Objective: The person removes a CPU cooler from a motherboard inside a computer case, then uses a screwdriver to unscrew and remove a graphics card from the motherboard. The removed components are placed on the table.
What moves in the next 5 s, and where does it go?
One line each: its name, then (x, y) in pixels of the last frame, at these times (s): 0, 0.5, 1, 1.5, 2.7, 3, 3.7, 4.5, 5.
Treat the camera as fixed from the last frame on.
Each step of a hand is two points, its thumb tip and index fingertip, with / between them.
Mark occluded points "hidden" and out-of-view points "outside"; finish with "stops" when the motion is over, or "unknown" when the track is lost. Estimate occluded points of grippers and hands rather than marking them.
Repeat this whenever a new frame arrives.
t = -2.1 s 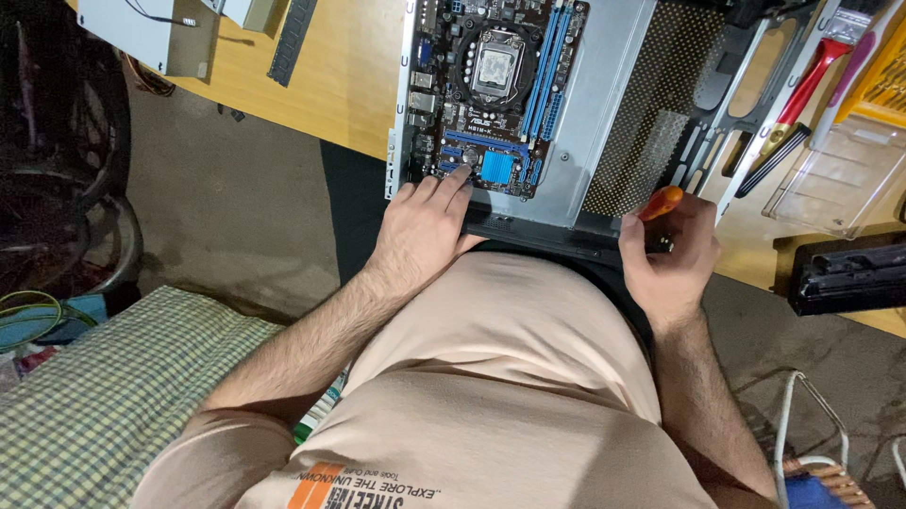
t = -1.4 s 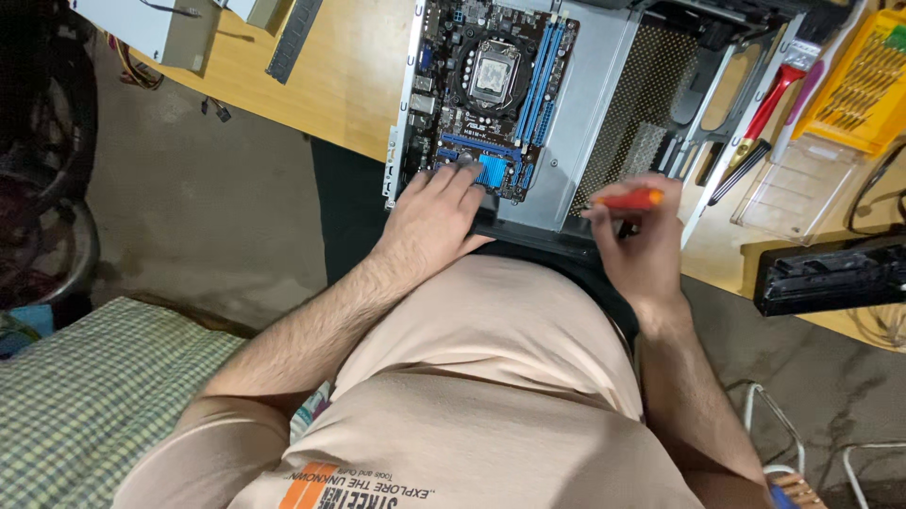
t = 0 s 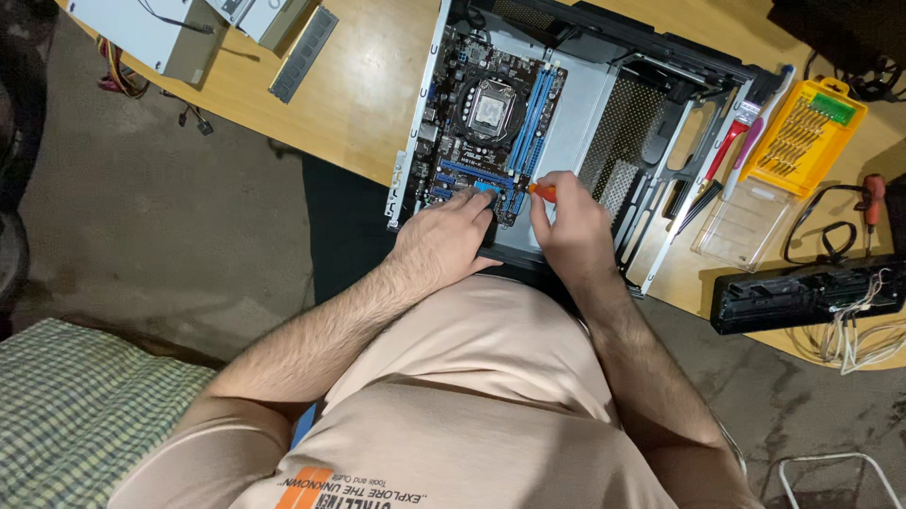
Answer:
orange-handled screwdriver: (544, 191) (535, 187) (526, 184) (521, 180) (525, 183) (524, 180) (529, 178) (521, 179) (519, 179)
right hand: (534, 194)/(543, 183) (527, 182)/(552, 192) (533, 186)/(556, 199) (521, 178)/(539, 182) (528, 185)/(531, 174) (524, 186)/(528, 174) (533, 185)/(538, 171) (528, 189)/(536, 185) (535, 187)/(536, 189)

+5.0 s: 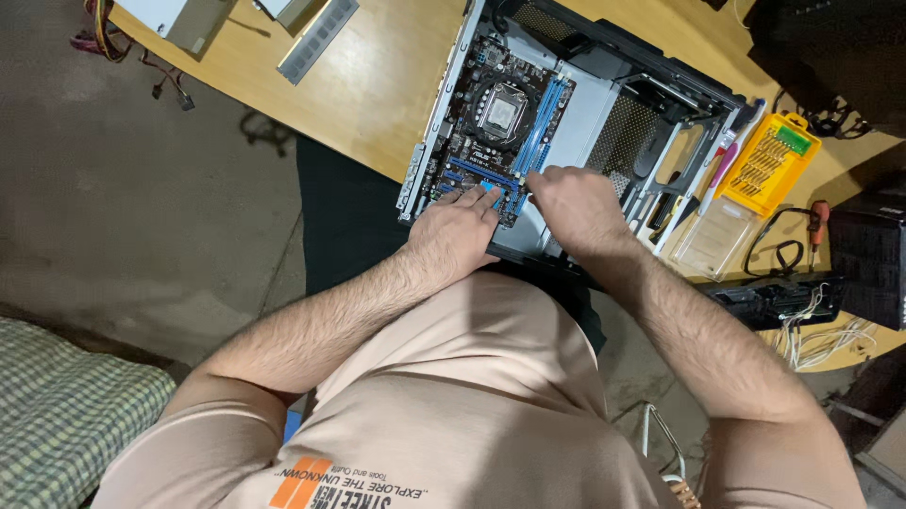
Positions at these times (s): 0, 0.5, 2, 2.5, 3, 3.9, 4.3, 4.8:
orange-handled screwdriver: (525, 182) (531, 185) hidden (532, 183) (533, 185) (532, 188) (550, 188) (556, 217)
right hand: (540, 191)/(541, 193) (540, 185)/(563, 198) (526, 185)/(542, 176) (532, 188)/(538, 180) (531, 191)/(534, 182) (534, 198)/(529, 187) (550, 194)/(547, 182) (555, 218)/(560, 215)

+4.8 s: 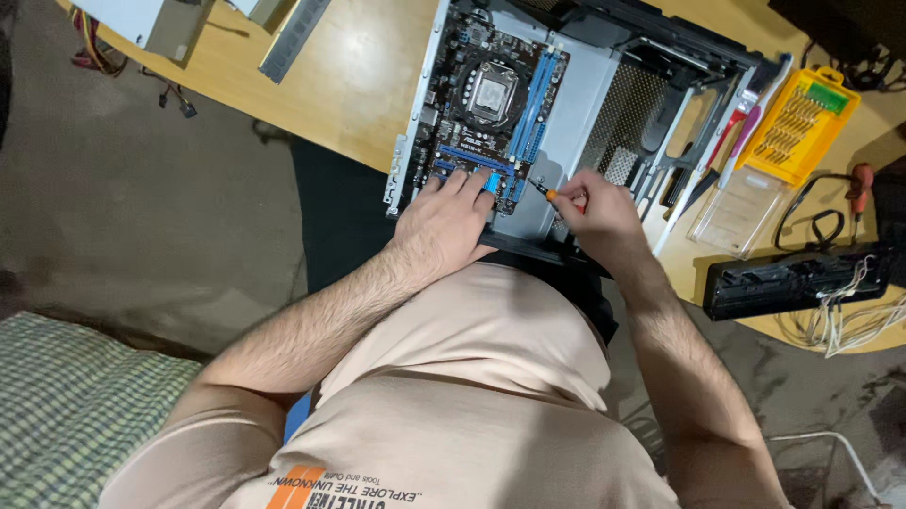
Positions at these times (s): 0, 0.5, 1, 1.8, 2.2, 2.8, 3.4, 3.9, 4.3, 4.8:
orange-handled screwdriver: (558, 199) (551, 195) (570, 174) (552, 175) (539, 179) (520, 173) (521, 173) (522, 173) (552, 178) (435, 172)
left hand: (494, 246)/(487, 197) (488, 249)/(492, 199) (494, 241)/(492, 200) (491, 240)/(490, 202) (493, 242)/(488, 206) (492, 245)/(488, 205) (494, 244)/(487, 204) (492, 243)/(488, 205) (485, 254)/(483, 228) (469, 243)/(457, 211)
right hand: (557, 201)/(562, 197) (551, 199)/(541, 187) (553, 174)/(565, 162) (537, 174)/(546, 163) (534, 180)/(534, 175) (529, 174)/(537, 158) (528, 167)/(538, 155) (527, 180)/(521, 166) (538, 187)/(541, 175) (433, 179)/(429, 165)

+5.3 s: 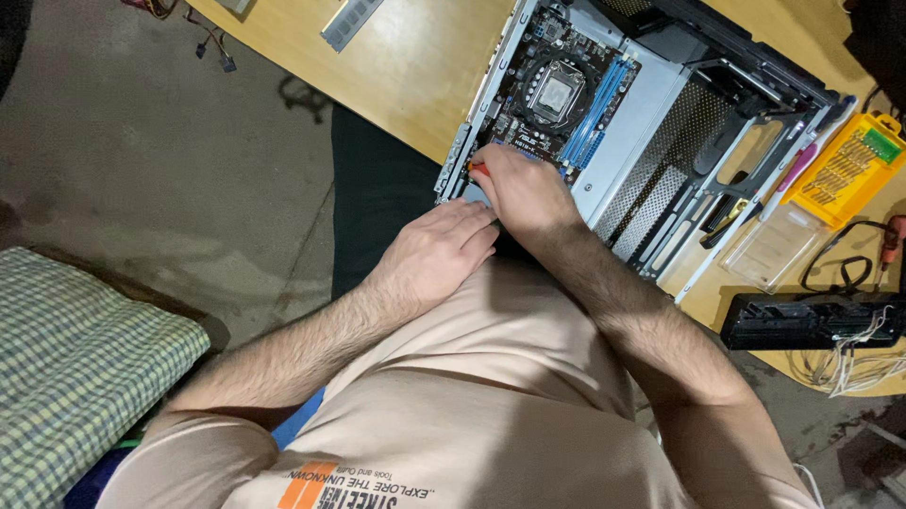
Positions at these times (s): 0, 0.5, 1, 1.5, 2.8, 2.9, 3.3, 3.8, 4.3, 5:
left hand: (498, 246)/(495, 226) (495, 243)/(492, 233) (470, 164)/(486, 161) (483, 169)/(501, 149) (466, 171)/(461, 169) (468, 173)/(461, 168) (477, 181)/(467, 167) (466, 180)/(502, 118) (482, 178)/(513, 116) (472, 175)/(509, 119)

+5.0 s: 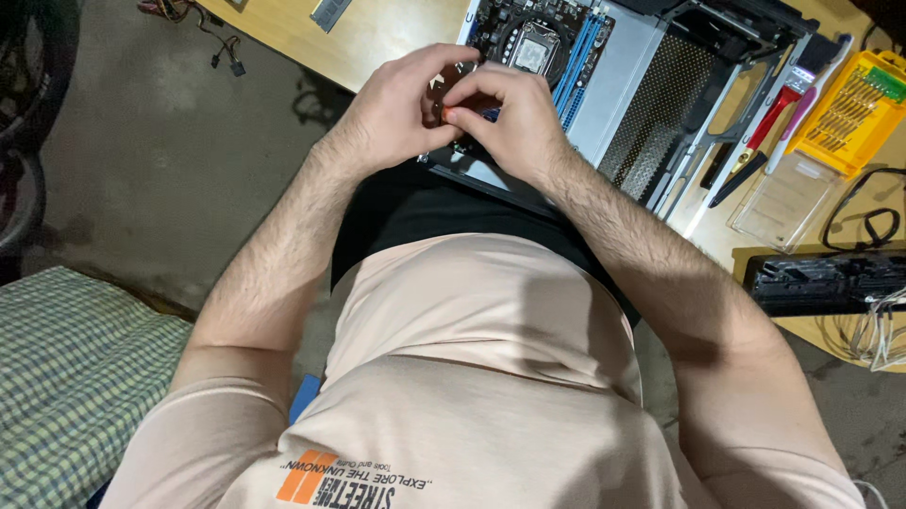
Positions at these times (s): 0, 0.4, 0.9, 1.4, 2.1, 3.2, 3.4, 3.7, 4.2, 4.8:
orange-handled screwdriver: (447, 115) (451, 115) (447, 115) (444, 120) (440, 123) (461, 108) (465, 112) (463, 111) (476, 104) (550, 115)
left hand: (448, 124)/(476, 59) (446, 124)/(473, 65) (447, 127)/(472, 61) (440, 136)/(474, 69) (452, 133)/(468, 73) (448, 118)/(462, 100) (469, 129)/(460, 99) (473, 121)/(457, 106) (460, 95)/(460, 55) (499, 140)/(495, 138)
right hand: (445, 114)/(445, 105) (454, 110)/(453, 106) (447, 116)/(449, 106) (448, 122)/(446, 116) (443, 124)/(439, 116) (461, 125)/(458, 101) (470, 134)/(467, 111) (457, 129)/(461, 110) (466, 119)/(461, 99) (544, 116)/(549, 100)

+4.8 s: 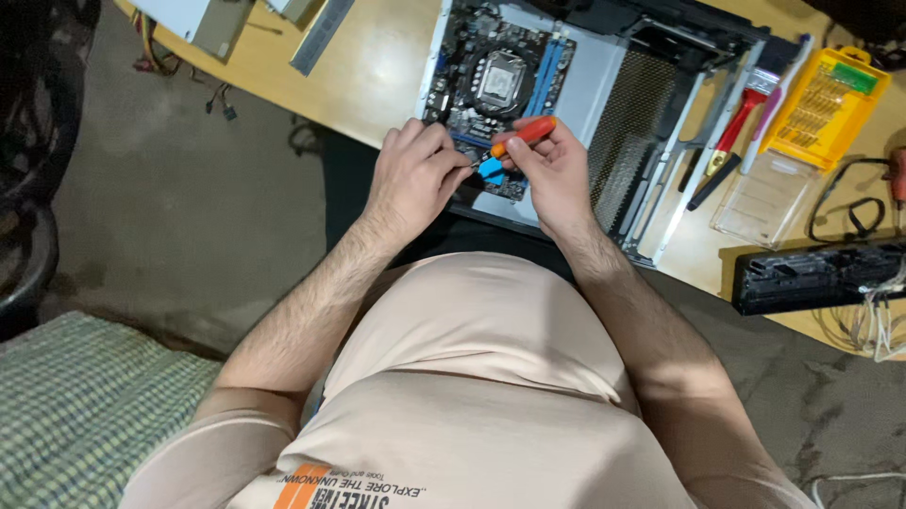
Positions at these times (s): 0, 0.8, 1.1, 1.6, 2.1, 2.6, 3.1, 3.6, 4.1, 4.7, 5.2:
orange-handled screwdriver: (518, 139) (546, 186) (606, 201) (769, 222) (788, 219) (637, 162) (567, 156) (567, 158) (566, 161) (532, 153) (530, 153)
left hand: (469, 167)/(465, 165) (517, 159)/(520, 173) (546, 181)/(553, 183) (562, 208)/(564, 203) (551, 216)/(545, 224) (520, 233)/(508, 214) (532, 245)/(519, 193) stops
right hand: (511, 140)/(516, 124) (525, 173)/(529, 167) (596, 186)/(597, 179) (748, 221)/(758, 224) (778, 207)/(771, 215) (611, 161)/(601, 162) (549, 154)/(560, 147) (549, 156)/(560, 150) (547, 158)/(557, 152) (542, 153)/(554, 137) (534, 160)/(532, 147)

